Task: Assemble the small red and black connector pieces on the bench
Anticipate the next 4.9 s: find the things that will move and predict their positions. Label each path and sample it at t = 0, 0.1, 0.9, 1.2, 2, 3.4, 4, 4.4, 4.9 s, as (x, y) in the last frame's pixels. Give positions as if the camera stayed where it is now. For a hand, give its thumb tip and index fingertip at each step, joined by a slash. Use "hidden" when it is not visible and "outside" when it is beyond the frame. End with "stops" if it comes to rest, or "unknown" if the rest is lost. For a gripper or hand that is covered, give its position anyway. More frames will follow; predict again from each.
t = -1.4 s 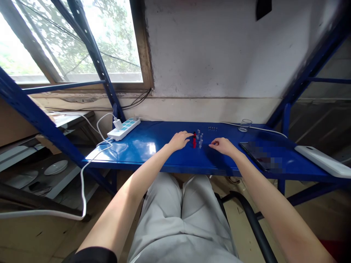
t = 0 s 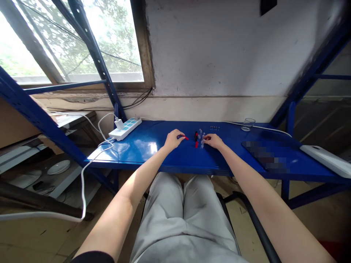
red connector sleeve: (186, 138) (186, 138) (177, 128) (172, 131) (171, 139) (177, 135) (159, 135) stops
clear plastic connector tube: (203, 136) (203, 136) (198, 124) (177, 135) (175, 145) (178, 139) (171, 139) (166, 140) (160, 140)
left hand: (185, 137)/(184, 136) (184, 137)/(184, 136) (173, 128)/(172, 126) (169, 130)/(169, 129) (170, 138)/(170, 137) (179, 139)/(175, 140) (160, 140)/(159, 141) (162, 140)/(158, 140) (181, 140)/(182, 137)
right hand: (203, 141)/(204, 139) (203, 141)/(203, 139) (198, 129)/(199, 130) (177, 141)/(178, 142) (175, 149)/(176, 149) (179, 142)/(179, 140) (179, 142)/(178, 140) (180, 142)/(178, 140) (206, 133)/(204, 133)

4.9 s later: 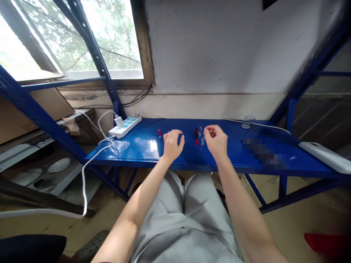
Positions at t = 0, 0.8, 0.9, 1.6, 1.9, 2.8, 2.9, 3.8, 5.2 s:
red connector sleeve: (197, 142) (197, 143) (196, 143) (187, 135) (187, 136) (191, 136) (192, 138) (190, 140) (164, 133)
clear plastic connector tube: (202, 142) (203, 143) (203, 143) (192, 138) (192, 138) (192, 141) (193, 142) (192, 142) (164, 137)
left hand: (182, 137)/(182, 134) (195, 142)/(199, 139) (195, 141)/(197, 140) (183, 136)/(183, 135) (183, 136)/(183, 136) (188, 141)/(190, 132) (189, 142)/(192, 134) (186, 139)/(187, 137) (148, 134)/(153, 135)
right hand: (206, 131)/(205, 130) (204, 144)/(205, 144) (203, 144)/(204, 144) (193, 140)/(193, 142) (193, 141)/(194, 143) (193, 141)/(194, 143) (193, 141)/(194, 143) (190, 142)/(192, 143) (163, 138)/(164, 137)

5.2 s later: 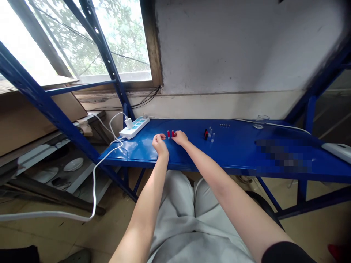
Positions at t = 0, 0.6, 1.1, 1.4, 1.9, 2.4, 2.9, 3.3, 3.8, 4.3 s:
black connector sleeve: hidden hidden hidden (207, 134) (201, 133) (200, 136) (202, 138) (205, 137) (207, 139) (207, 142)
left hand: (158, 135)/(163, 136) (170, 134)/(175, 136) (204, 141)/(210, 131) (205, 138)/(207, 134) (197, 134)/(196, 133) (198, 137)/(196, 135) (199, 138)/(198, 137) (201, 139)/(202, 134) (204, 143)/(207, 135) (204, 144)/(207, 137)
right hand: (172, 138)/(173, 137) (206, 125)/(204, 124) (221, 140)/(219, 138) (217, 141)/(216, 140) (212, 140)/(215, 141) (213, 140)/(214, 142) (209, 141)/(210, 143) stops

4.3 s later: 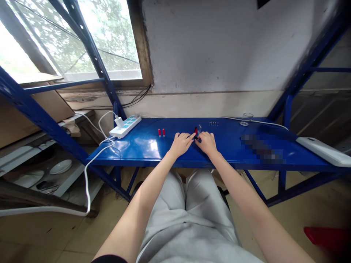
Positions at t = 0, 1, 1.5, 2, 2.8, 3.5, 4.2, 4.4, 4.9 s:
black connector sleeve: (195, 139) (194, 140) (194, 140) (188, 131) (168, 132) stops
clear plastic connector tube: (196, 140) (196, 141) (196, 141) (186, 134) (168, 135) stops
left hand: (192, 141)/(195, 134) (192, 141)/(192, 140) (193, 142)/(193, 139) (153, 130)/(159, 131) (151, 133)/(157, 135) (157, 132)/(162, 135) (196, 136)/(199, 125) (195, 138)/(198, 128) (191, 133)/(191, 134)
right hand: (196, 139)/(199, 141) (197, 141)/(198, 142) (197, 140)/(197, 141) (185, 135)/(188, 136) (168, 137)/(168, 135) (175, 132)/(174, 130) (209, 129)/(208, 128) (206, 134)/(205, 132) (200, 135)/(201, 135)

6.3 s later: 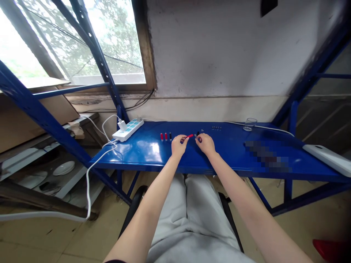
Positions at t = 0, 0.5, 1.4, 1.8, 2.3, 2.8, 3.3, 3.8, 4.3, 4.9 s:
red connector sleeve: (190, 136) (192, 137) (194, 140) (194, 141) (195, 139) (195, 138) (177, 136) stops
clear plastic connector tube: (196, 137) (196, 137) (197, 140) (196, 141) (196, 141) (196, 140) (177, 140) stops
left hand: (188, 138)/(187, 137) (189, 138)/(188, 137) (190, 140)/(191, 139) (192, 142)/(193, 140) (189, 139)/(190, 138) (168, 135)/(171, 137) (166, 136)/(168, 137) (167, 136)/(170, 137) (195, 139)/(197, 131) (196, 139)/(199, 132)
right hand: (197, 139)/(197, 140) (198, 140)/(198, 142) (200, 141)/(199, 142) (197, 141)/(197, 142) (195, 139)/(196, 141) (193, 140)/(195, 142) (176, 141)/(177, 141) (175, 142)/(176, 140) (210, 132)/(209, 135) (211, 134)/(209, 136)

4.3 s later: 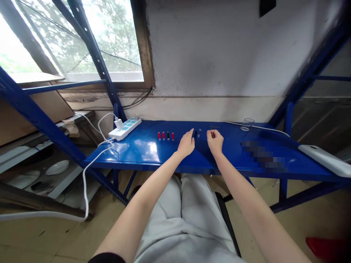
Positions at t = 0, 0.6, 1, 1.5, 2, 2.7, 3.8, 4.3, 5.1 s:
black connector sleeve: (196, 134) (192, 135) (190, 135) (183, 139) (182, 139) (183, 139) (186, 141) (191, 142) (191, 142)
clear plastic connector tube: (200, 133) (200, 133) (200, 133) (200, 133) (199, 132) (194, 137) (195, 140) (195, 142) (193, 142)
left hand: (193, 138)/(195, 131) (194, 138)/(197, 132) (190, 136)/(190, 137) (185, 139)/(185, 139) (184, 139)/(183, 139) (184, 140)/(183, 139) (187, 141)/(187, 140) (190, 143)/(189, 141) (189, 142)/(189, 138)
right hand: (208, 131)/(207, 134) (209, 134)/(207, 136) (199, 140)/(198, 137) (195, 139)/(197, 135) (199, 138)/(197, 137) (200, 137)/(198, 137) (198, 137)/(199, 138) (196, 141)/(196, 141) (193, 144)/(193, 143)

